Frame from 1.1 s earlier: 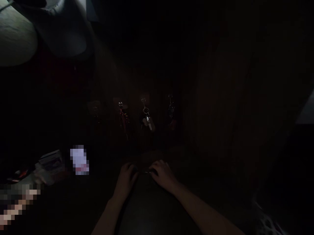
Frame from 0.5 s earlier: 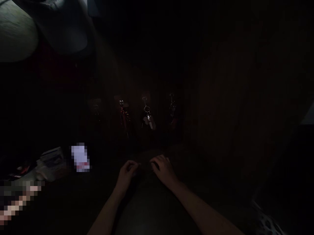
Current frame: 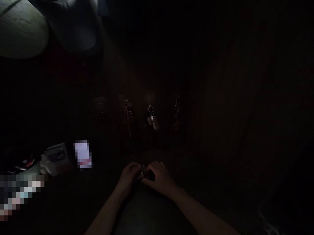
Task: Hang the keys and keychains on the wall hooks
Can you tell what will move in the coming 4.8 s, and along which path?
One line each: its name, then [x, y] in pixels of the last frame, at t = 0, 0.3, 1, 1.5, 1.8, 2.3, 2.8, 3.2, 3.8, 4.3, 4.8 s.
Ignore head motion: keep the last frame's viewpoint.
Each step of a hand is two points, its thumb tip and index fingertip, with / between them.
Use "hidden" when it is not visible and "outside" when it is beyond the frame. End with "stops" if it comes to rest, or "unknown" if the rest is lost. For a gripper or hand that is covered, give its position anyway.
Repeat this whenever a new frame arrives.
small bunch of silver keys: [143, 172] [144, 170] [143, 169] [140, 168] [135, 165] [128, 161] [103, 131] [101, 117] [100, 121] stops
left hand: [142, 166]/[140, 168] [141, 166]/[141, 163] [143, 168]/[142, 161] [138, 163]/[140, 160] [134, 161]/[136, 160] [127, 160]/[127, 157] [101, 126]/[99, 125] [100, 113]/[100, 110] [101, 127]/[97, 122] [140, 171]/[143, 167] [154, 175]/[155, 172]
right hand: [143, 179]/[147, 175] [147, 172]/[148, 173] [152, 164]/[151, 167] [149, 167]/[149, 172] [151, 165]/[150, 171] [153, 163]/[153, 169] [152, 164]/[153, 170] [152, 163]/[153, 170] [154, 164]/[154, 170] [157, 160]/[155, 164] [159, 161]/[156, 160]

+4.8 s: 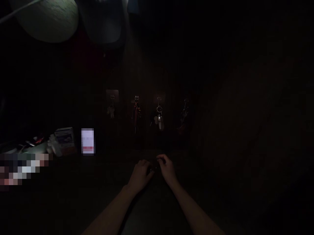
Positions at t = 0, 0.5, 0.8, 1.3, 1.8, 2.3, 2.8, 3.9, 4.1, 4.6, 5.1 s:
small bunch of silver keys: [154, 167] [152, 166] [150, 165] [153, 162] [151, 161] [143, 157] [134, 158] [112, 111] [110, 109] [111, 111] [111, 112]
left hand: [153, 171]/[154, 169] [148, 168]/[151, 167] [146, 163]/[150, 161] [151, 165]/[151, 159] [149, 164]/[150, 161] [140, 152]/[140, 150] [131, 150]/[132, 149] [109, 102]/[109, 102] [109, 103]/[109, 103] [108, 106]/[110, 106] [118, 145]/[119, 142]
right hand: [160, 159]/[157, 158] [156, 166]/[151, 164] [153, 163]/[151, 164] [154, 160]/[153, 161] [153, 159]/[152, 160] [156, 158]/[154, 159] [155, 158]/[155, 162] [155, 159]/[154, 163] stops

